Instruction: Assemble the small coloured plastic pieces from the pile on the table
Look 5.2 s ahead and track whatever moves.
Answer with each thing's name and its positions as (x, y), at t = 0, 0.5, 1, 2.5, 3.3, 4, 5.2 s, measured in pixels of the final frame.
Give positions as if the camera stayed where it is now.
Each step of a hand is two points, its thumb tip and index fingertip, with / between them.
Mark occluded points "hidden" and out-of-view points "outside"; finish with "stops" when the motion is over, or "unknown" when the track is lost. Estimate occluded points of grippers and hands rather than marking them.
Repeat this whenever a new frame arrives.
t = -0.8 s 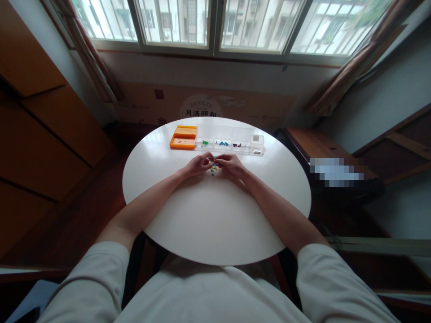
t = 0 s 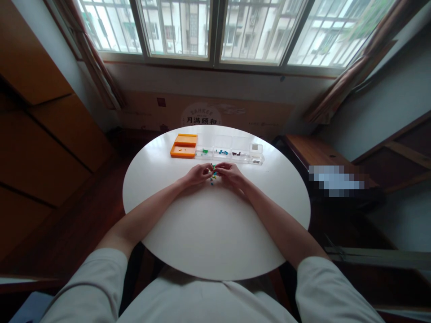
small dark plastic piece: (216, 169) (216, 169) (244, 150) hidden hidden hidden hidden
left hand: (212, 174)/(212, 173) (213, 174)/(210, 175) (213, 175)/(206, 179) stops
right hand: (216, 169)/(215, 167) (216, 170)/(215, 168) (242, 149)/(244, 148) (228, 167)/(223, 166) (226, 169)/(223, 169) stops

